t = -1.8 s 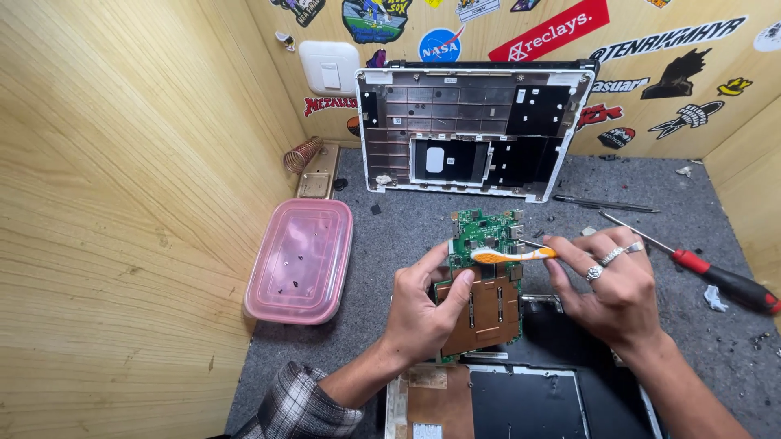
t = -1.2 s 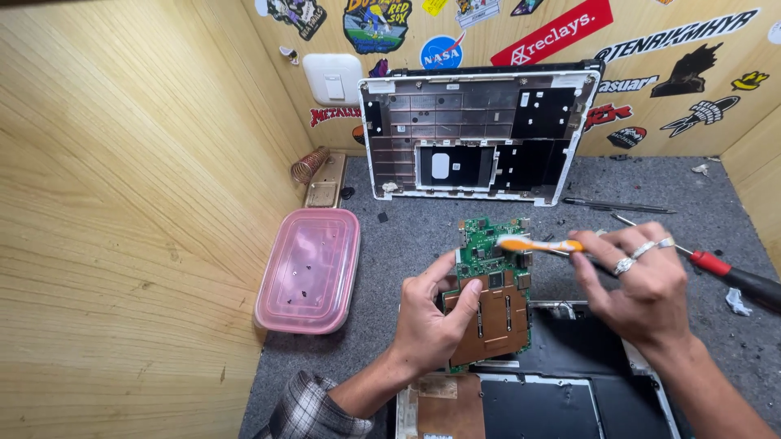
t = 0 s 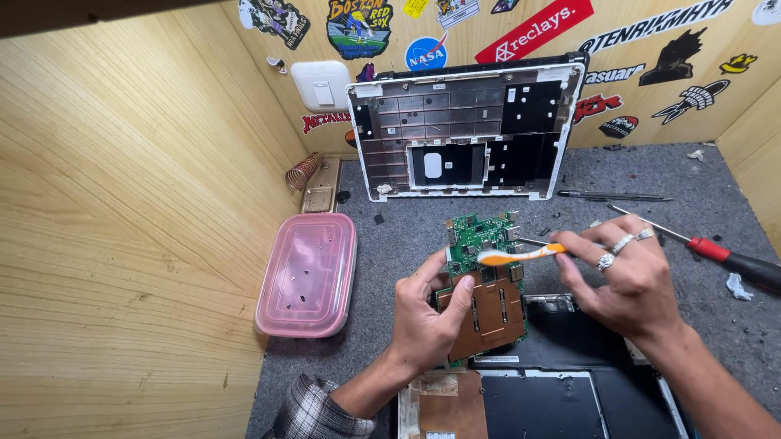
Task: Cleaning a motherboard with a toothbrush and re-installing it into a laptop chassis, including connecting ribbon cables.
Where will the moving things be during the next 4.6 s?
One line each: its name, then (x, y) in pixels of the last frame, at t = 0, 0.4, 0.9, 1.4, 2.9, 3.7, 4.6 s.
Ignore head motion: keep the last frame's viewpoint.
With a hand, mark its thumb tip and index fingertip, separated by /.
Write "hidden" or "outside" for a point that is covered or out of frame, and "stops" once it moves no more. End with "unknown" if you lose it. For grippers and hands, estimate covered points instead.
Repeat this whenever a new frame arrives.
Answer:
orange and white toothbrush: (544, 251) (549, 247) (555, 239) (543, 252) (552, 241) (534, 248) (549, 239)
left hand: (472, 278)/(475, 249) (473, 279)/(474, 249) (473, 278)/(476, 249) (473, 277)/(476, 250) (468, 267)/(475, 253) (460, 261)/(470, 238) (469, 272)/(474, 242)
right hand: (563, 250)/(558, 239) (565, 248)/(560, 235) (571, 241)/(566, 229) (559, 255)/(555, 240) (566, 247)/(562, 234) (546, 256)/(544, 243) (559, 250)/(556, 233)

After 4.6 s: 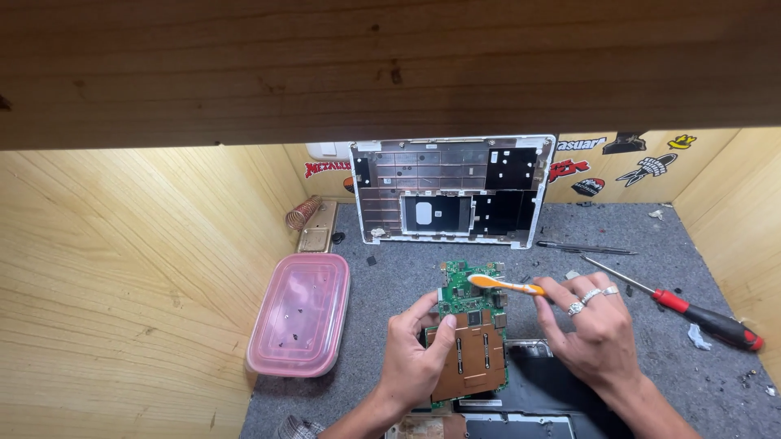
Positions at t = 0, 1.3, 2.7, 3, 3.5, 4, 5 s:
left hand: (456, 316)/(461, 288) (449, 312)/(457, 289) (466, 329)/(469, 301) (466, 331)/(476, 300) (465, 332)/(474, 301) (466, 332)/(475, 302) (471, 333)/(476, 301)

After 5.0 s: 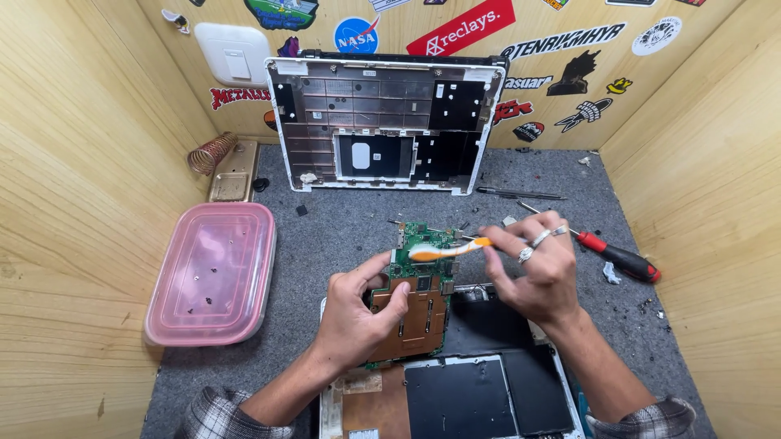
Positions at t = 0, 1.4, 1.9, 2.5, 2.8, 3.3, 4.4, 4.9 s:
green motherboard with copper heat shield: (416, 294) (415, 294) (415, 293) (410, 292) (409, 289) (408, 288) (369, 237) (380, 241)
orange and white toothbrush: (472, 245) (466, 250) (472, 245) (482, 240) (474, 252) (519, 212) (473, 231) (507, 219)
left hand: (409, 284)/(415, 250) (407, 285)/(414, 248) (406, 284)/(410, 245) (402, 281)/(408, 245) (401, 282)/(407, 249) (396, 276)/(402, 241) (335, 232)/(319, 201) (354, 230)/(334, 197)
right hand: (481, 248)/(480, 236) (480, 247)/(476, 235) (484, 246)/(478, 232) (487, 243)/(482, 230) (484, 253)/(479, 242) (530, 215)/(526, 207) (481, 238)/(481, 227) (520, 229)/(521, 224)

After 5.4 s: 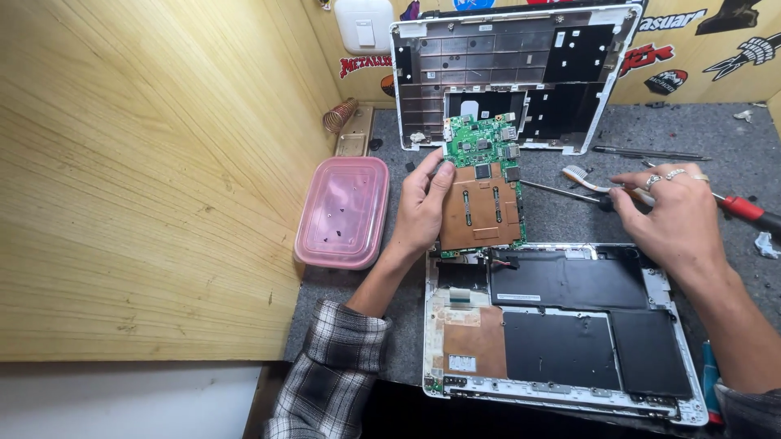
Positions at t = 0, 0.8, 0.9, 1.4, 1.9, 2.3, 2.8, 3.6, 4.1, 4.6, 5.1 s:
green motherboard with copper heat shield: (481, 187) (434, 157) (439, 159) (448, 166) (443, 321) (458, 333) (462, 335) (463, 331) (408, 341) (412, 353) (452, 351)
flat ribbon cable: (459, 296) (460, 301) (459, 298) (449, 312) hidden hidden hidden hidden (457, 304) hidden hidden
left hand: (450, 164)/(461, 146) (397, 160)/(401, 138) (403, 165)/(407, 145) (409, 162)/(415, 143) (407, 299)/(398, 246) (427, 320)/(428, 288) (445, 328)/(423, 284) (426, 332)/(410, 287) (391, 331)/(392, 306) (398, 343)/(373, 301) (435, 339)/(412, 294)
right hand: (617, 192)/(614, 182) (475, 306)/(479, 302) (475, 301)/(465, 295) (456, 316)/(446, 299) (476, 301)/(490, 313) (482, 302)/(487, 316) (497, 315)/(496, 331) (512, 337)/(481, 326) (485, 320)/(475, 305) (469, 307)/(450, 298) (476, 306)/(473, 307)

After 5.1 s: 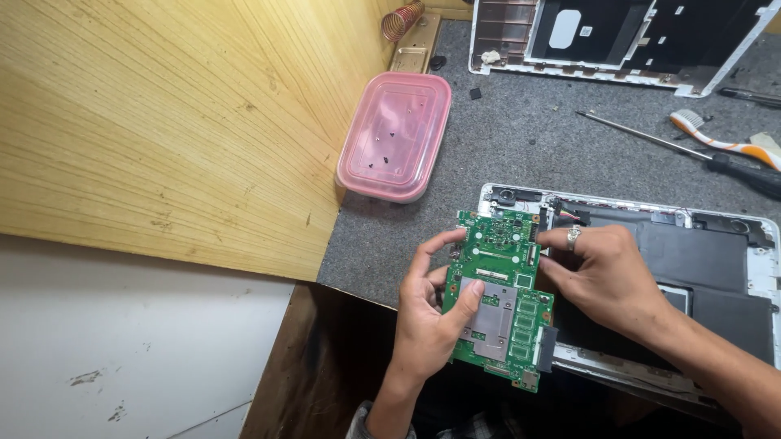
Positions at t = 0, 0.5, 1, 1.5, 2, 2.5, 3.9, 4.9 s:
green motherboard with copper heat shield: (499, 299) (515, 303) (521, 304) (521, 300) (520, 297) (518, 289) (518, 283) (516, 281)
left hand: (482, 284)/(462, 234) (499, 289)/(480, 247) (506, 291)/(484, 250) (505, 290)/(488, 247) (506, 289)/(498, 248) (504, 272)/(509, 248) (504, 267)/(504, 258) (480, 260)/(464, 229)
right hand: (529, 257)/(526, 257) (525, 264)/(525, 278) (527, 262)/(530, 283) (526, 260)/(526, 280) (548, 265)/(542, 252) (541, 255)/(537, 239) (543, 247)/(543, 220) (524, 258)/(536, 214)

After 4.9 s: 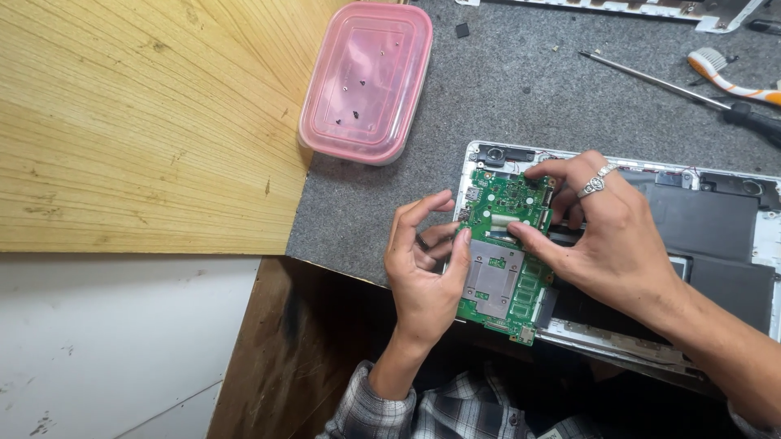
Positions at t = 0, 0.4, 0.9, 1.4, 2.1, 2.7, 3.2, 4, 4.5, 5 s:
left hand: (465, 231)/(446, 196) (465, 233)/(446, 197) (463, 233)/(443, 201) (463, 233)/(444, 201) (462, 233)/(443, 201) (464, 233)/(443, 203) (463, 232)/(445, 205) (457, 232)/(438, 211) (454, 234)/(437, 214) (464, 237)/(435, 208)
right hand: (514, 227)/(530, 177) (513, 224)/(529, 177) (497, 227)/(512, 220) (495, 225)/(509, 222) (494, 227)/(507, 224) (501, 230)/(509, 222) (504, 232)/(505, 223) (501, 254)/(499, 237) (497, 257)/(497, 228) (505, 241)/(510, 210)

